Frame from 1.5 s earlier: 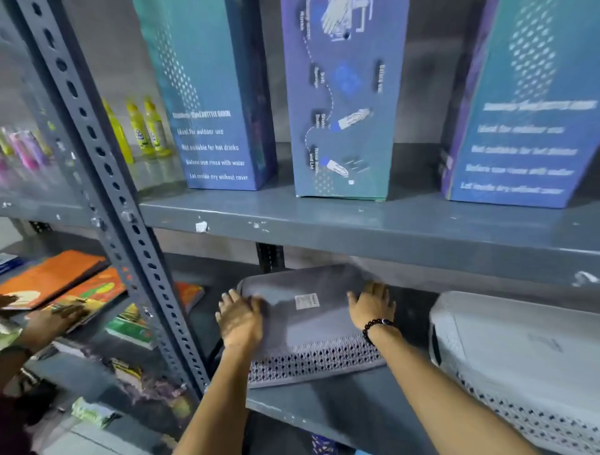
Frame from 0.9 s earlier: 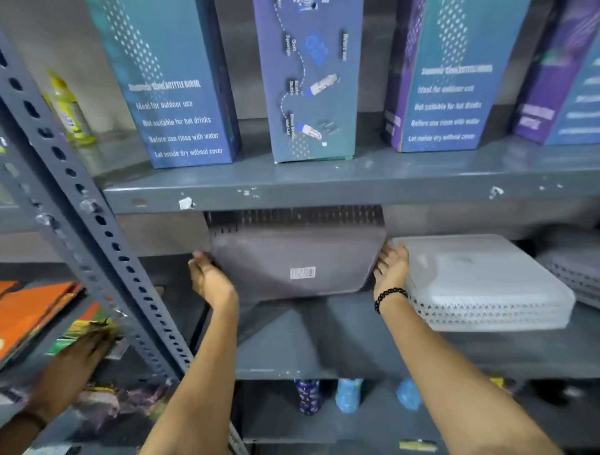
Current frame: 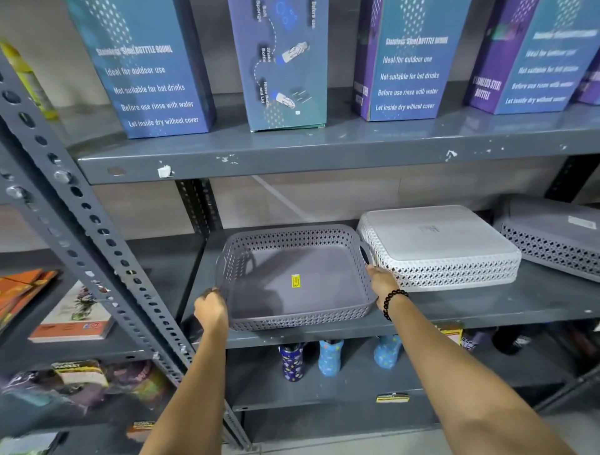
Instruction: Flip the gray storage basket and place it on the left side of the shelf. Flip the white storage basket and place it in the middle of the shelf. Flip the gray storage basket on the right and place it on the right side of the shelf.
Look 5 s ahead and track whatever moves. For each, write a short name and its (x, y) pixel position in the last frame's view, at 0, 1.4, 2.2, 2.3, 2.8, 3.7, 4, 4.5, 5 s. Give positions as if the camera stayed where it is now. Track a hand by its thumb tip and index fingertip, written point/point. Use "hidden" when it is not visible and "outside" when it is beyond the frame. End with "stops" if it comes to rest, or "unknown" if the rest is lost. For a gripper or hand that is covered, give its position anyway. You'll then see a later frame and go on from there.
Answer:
gray perforated storage basket: (295, 277) (256, 277) stops
white perforated storage basket: (437, 246) (454, 241) (458, 261) (458, 262) (450, 261) (426, 262) stops
gray perforated storage basket: (555, 235) (555, 235) (555, 235) (555, 235) (555, 235) (555, 235) (541, 243) (518, 254) (550, 214)
left hand: (214, 293)/(218, 293) (385, 215)/(370, 234) (380, 255)/(388, 265) (382, 257)/(390, 265) (384, 264)/(391, 272) (499, 216)/(482, 223) (552, 199)/(534, 206) (535, 198)/(503, 211) (519, 186)/(537, 197)
right hand: (367, 264)/(362, 276) (497, 212)/(491, 226) (516, 239)/(505, 246) (516, 243)/(506, 242) (515, 252)/(500, 245) outside outside outside outside

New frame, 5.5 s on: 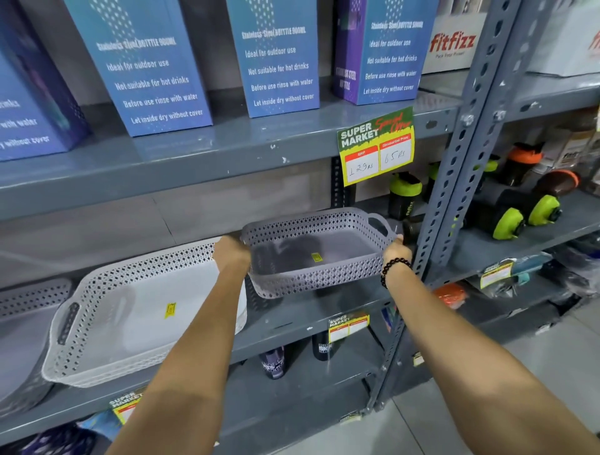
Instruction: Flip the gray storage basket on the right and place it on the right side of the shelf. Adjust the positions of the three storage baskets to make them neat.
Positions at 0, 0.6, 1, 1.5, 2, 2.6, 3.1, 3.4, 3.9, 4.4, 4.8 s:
white perforated storage basket: (145, 311) (145, 311) (145, 311) (166, 305) (168, 306) (166, 298) (165, 303) (165, 307) stops
left hand: (240, 246)/(238, 249) (239, 264)/(239, 267) (163, 275)/(155, 281) (47, 310)/(34, 315) (60, 309)/(61, 303) (58, 312)/(63, 287) (53, 325)/(64, 293) (52, 327)/(63, 297) (50, 328)/(61, 301) stops
right hand: (402, 236)/(393, 252) (371, 249)/(402, 244) (298, 253)/(311, 243) (229, 274)/(236, 256) (238, 267)/(244, 249) (244, 271)/(239, 243) (246, 278)/(238, 249) (246, 280)/(240, 250) stops

